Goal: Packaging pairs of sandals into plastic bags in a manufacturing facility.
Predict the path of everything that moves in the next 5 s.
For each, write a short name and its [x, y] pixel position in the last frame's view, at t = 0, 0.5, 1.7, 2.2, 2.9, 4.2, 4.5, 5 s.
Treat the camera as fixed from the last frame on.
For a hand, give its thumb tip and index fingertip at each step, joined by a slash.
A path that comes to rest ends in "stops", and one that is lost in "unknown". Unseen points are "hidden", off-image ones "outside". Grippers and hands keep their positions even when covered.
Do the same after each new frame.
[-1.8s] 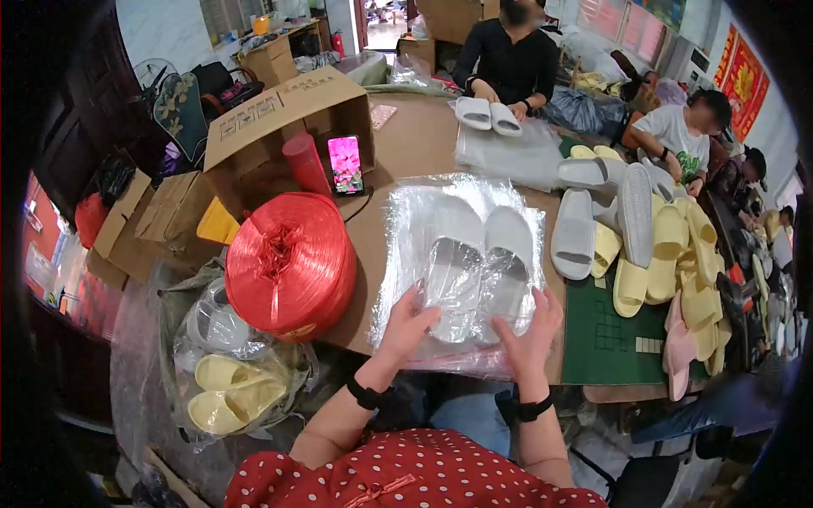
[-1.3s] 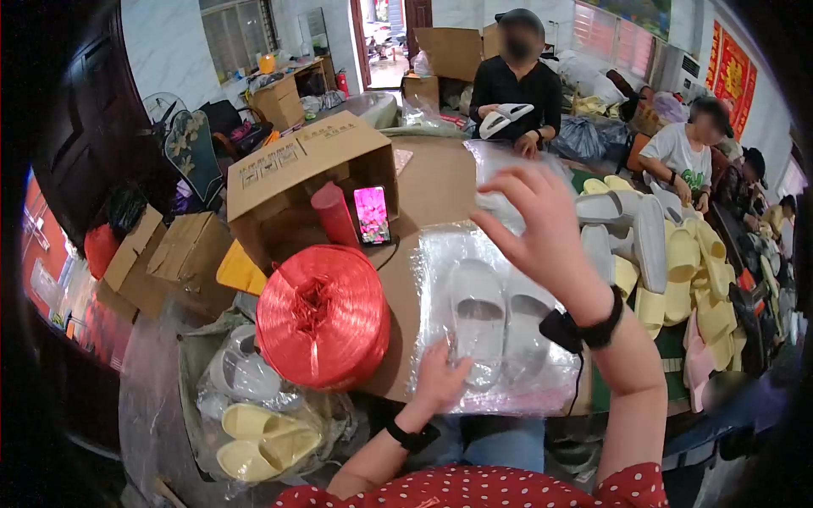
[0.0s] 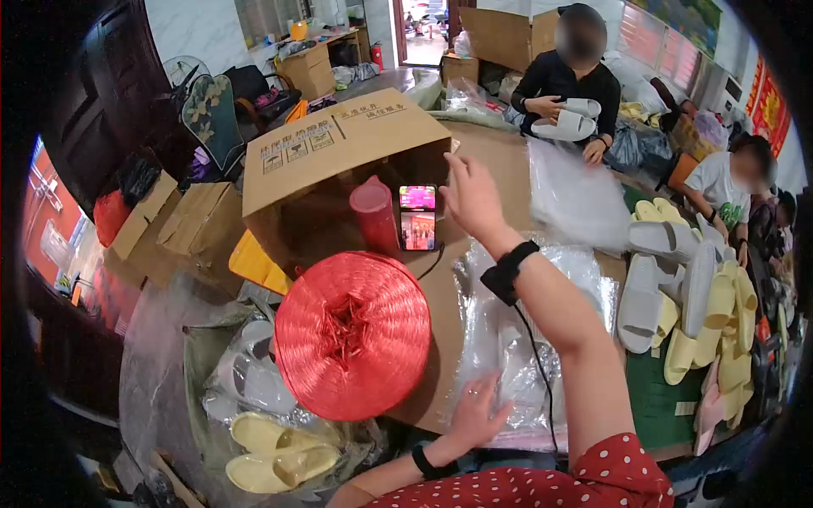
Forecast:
bagged pair of grey sandals: [527, 349] [558, 360] [563, 372] [578, 374] [245, 422] [284, 419] [290, 421] [315, 434]
left hand: [510, 403]/[497, 370] [501, 400]/[487, 370] [500, 397]/[493, 369] [521, 441]/[505, 394] [270, 448]/[251, 441] [297, 440]/[255, 382] [299, 461]/[258, 394] [366, 432]/[362, 406]
right hand: [445, 190]/[450, 157] [597, 410]/[603, 387] [569, 412]/[603, 386] [560, 424]/[590, 402] [527, 428]/[532, 413] [396, 467]/[398, 438] [354, 435]/[363, 441] [378, 449]/[389, 458]

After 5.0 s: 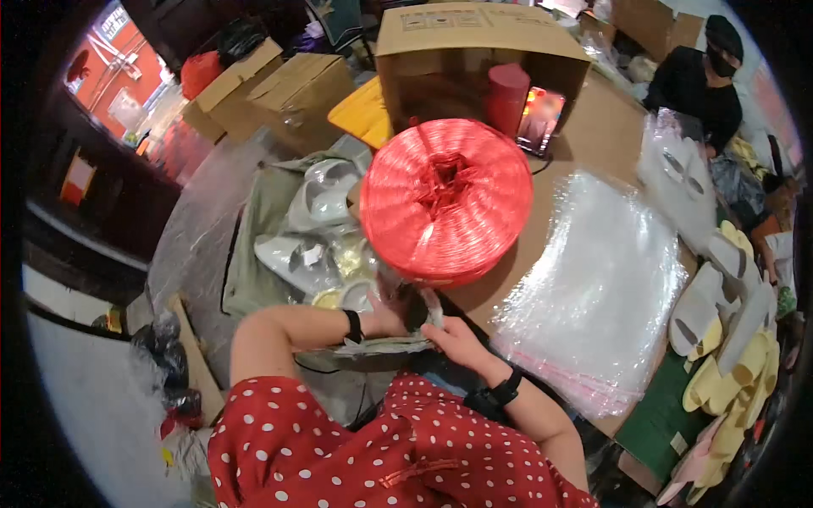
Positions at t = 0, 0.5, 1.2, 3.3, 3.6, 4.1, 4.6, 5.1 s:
bagged pair of grey sandals: [325, 194] [329, 189] [413, 308] hidden hidden hidden hidden hidden
grey sandal: [751, 330] [751, 330] [751, 330] [751, 330] [751, 330] [750, 321] [785, 330] [694, 310]
grey sandal: [734, 260] [734, 260] [734, 260] [734, 260] [734, 260] [734, 260] [749, 253] [587, 283]
left hand: [407, 316]/[420, 285] [346, 221]/[342, 186] [401, 338]/[421, 293] [567, 359]/[588, 327] [567, 338]/[581, 309] [566, 337]/[580, 309] [570, 338]/[582, 309] [572, 343]/[581, 312]
right hand: [422, 328]/[426, 342] [428, 327]/[430, 341] [437, 327]/[439, 339] [580, 405]/[582, 393] [678, 384]/[684, 382] [721, 342]/[752, 341] [764, 356]/[766, 337] [692, 325]/[680, 323]

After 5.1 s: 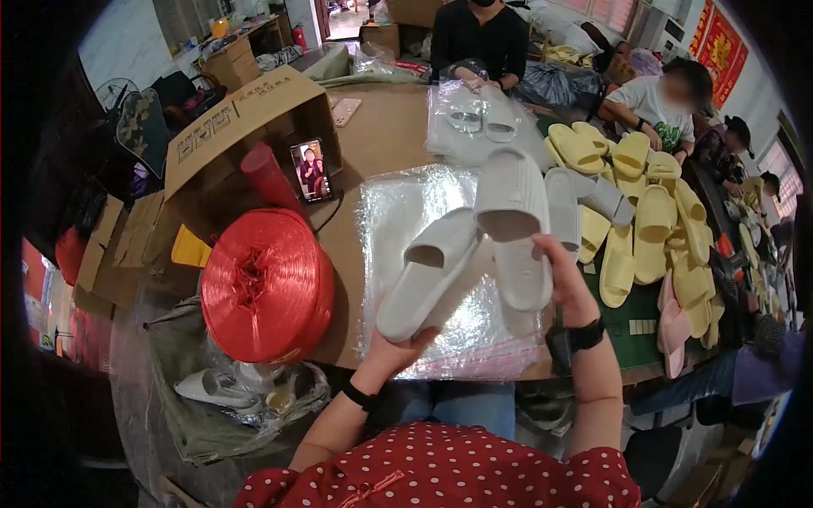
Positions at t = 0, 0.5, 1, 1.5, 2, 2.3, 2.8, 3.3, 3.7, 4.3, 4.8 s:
grey sandal: [516, 229] [485, 283] [486, 271] [508, 267] [571, 332] [556, 346] [519, 328] [505, 306] [487, 254] [468, 268] [470, 267]
grey sandal: [429, 272] [422, 276] [427, 271] [457, 274] [545, 337] [532, 355] [480, 376] [458, 357] [430, 262] [412, 268] [417, 273]
left hand: [437, 332]/[426, 302] [434, 333]/[425, 305] [432, 328]/[425, 296] [438, 346]/[424, 297] [434, 342]/[434, 301] [424, 322]/[431, 301] [435, 303]/[445, 283] [463, 346]/[480, 319] [462, 364]/[485, 334] [429, 330]/[420, 294] [409, 330]/[371, 292]
right hand: [535, 237]/[523, 245] [502, 292]/[530, 266] [443, 270]/[469, 263] [478, 270]/[493, 272] [549, 344]/[569, 324] [551, 354]/[545, 330] [507, 370]/[505, 352] [482, 342]/[491, 334] [453, 259]/[459, 258] [472, 401]/[462, 378] [466, 318]/[491, 288]

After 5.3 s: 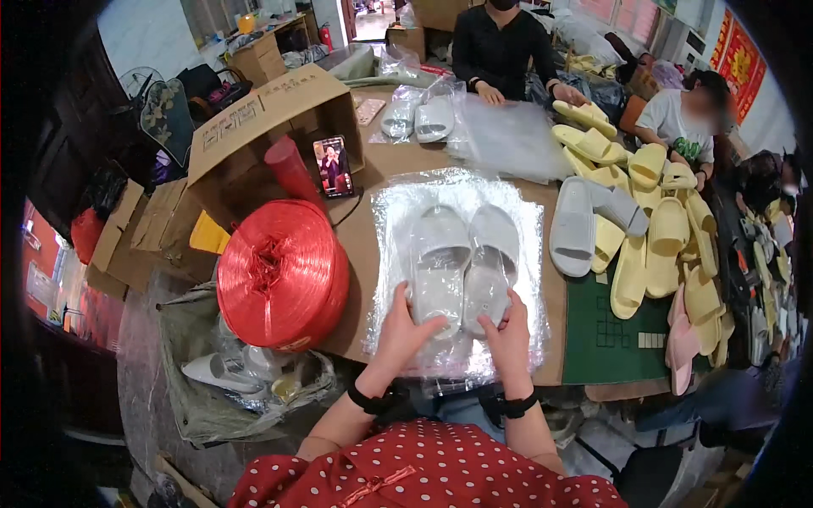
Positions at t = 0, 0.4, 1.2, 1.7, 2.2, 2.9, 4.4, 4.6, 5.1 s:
grey sandal: [490, 269] [512, 259] [140, 267] [236, 362] [229, 363] stops
grey sandal: [440, 271] [454, 267] [134, 337] [210, 365] [199, 363] stops
clear plastic bag: [462, 279] [478, 274] [138, 295] [228, 365] [215, 364] stops
grey sandal: [573, 226] [573, 226] [573, 226] [573, 226] [573, 226] [573, 224] [445, 256] stops
grey sandal: [619, 208] [619, 208] [619, 208] [619, 208] [619, 208] [619, 208] [485, 293] [489, 294] [499, 256]
left hand: [437, 316]/[406, 284] [441, 323]/[438, 292] [193, 370]/[173, 368] [240, 382]/[224, 381] [280, 369]/[244, 341] [436, 332]/[432, 304] [428, 331]/[431, 299] [429, 332]/[433, 300] [438, 326]/[432, 291]
right hand: [482, 321]/[511, 292] [491, 321]/[538, 294] [452, 335]/[451, 317] [441, 334]/[441, 328] [509, 315]/[512, 307] [578, 255]/[589, 257] [538, 238]/[545, 222] [497, 299]/[505, 280] [477, 277]/[492, 241]

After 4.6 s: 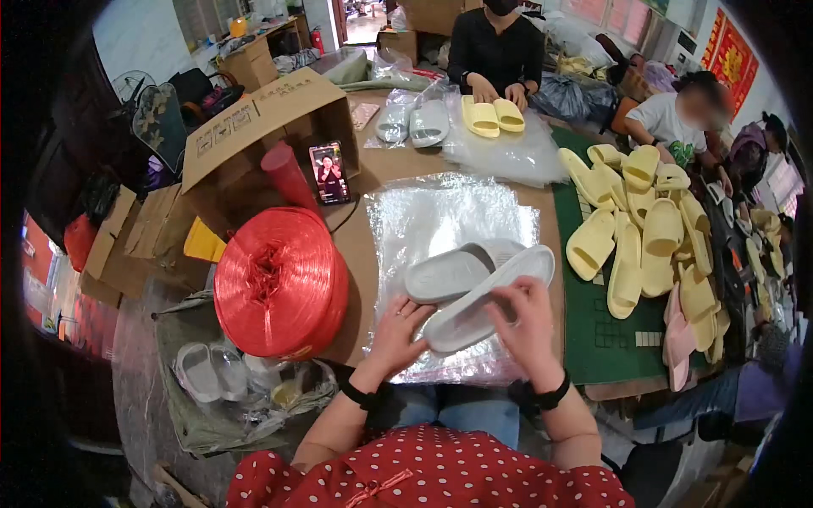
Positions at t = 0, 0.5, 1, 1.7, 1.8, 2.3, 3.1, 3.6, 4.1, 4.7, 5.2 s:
grey sandal: [457, 272] [457, 272] [457, 272] [467, 258] [474, 261] [476, 259] [483, 262] [457, 278] [456, 278] [467, 279] [542, 321]
grey sandal: [490, 298] [499, 261] [497, 308] [511, 286] [520, 284] [526, 279] [523, 288] [511, 286] [510, 286] [518, 286] [575, 315]
right hand: [498, 304]/[506, 285] [477, 282]/[492, 246] [452, 320]/[475, 290] [472, 278]/[482, 271] [489, 282]/[498, 274] [486, 270]/[511, 251] [503, 265]/[513, 275] [471, 319]/[496, 287] [472, 275]/[490, 283] [488, 269]/[500, 283] [563, 326]/[562, 331]

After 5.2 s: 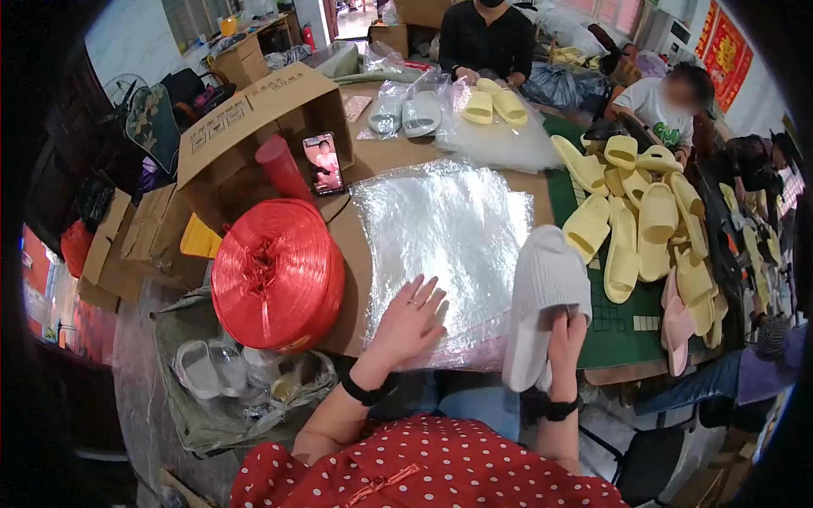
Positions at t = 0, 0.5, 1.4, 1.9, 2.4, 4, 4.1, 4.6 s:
grey sandal: [539, 305] [564, 334] [537, 341] [487, 351] [486, 358] [427, 256] stops
grey sandal: [572, 298] [592, 316] [585, 323] [550, 329] [542, 331] [480, 259] stops
clear plastic bag: [442, 262] [442, 262] [446, 257] [450, 255] [463, 260] [450, 268] [448, 267] [455, 266]
left hand: [441, 326]/[443, 294] [457, 337]/[460, 300] [439, 290]/[433, 285] [439, 294]/[447, 279] [468, 330]/[487, 299] [413, 345]/[379, 316] [403, 342]/[381, 322] [386, 321]/[389, 317]
right hand: [560, 310]/[559, 315] [583, 338]/[584, 330] [558, 354]/[567, 336] [514, 372]/[521, 347] [502, 362]/[512, 356] [517, 320]/[528, 306] [516, 326]/[519, 316] [543, 300]/[542, 297]

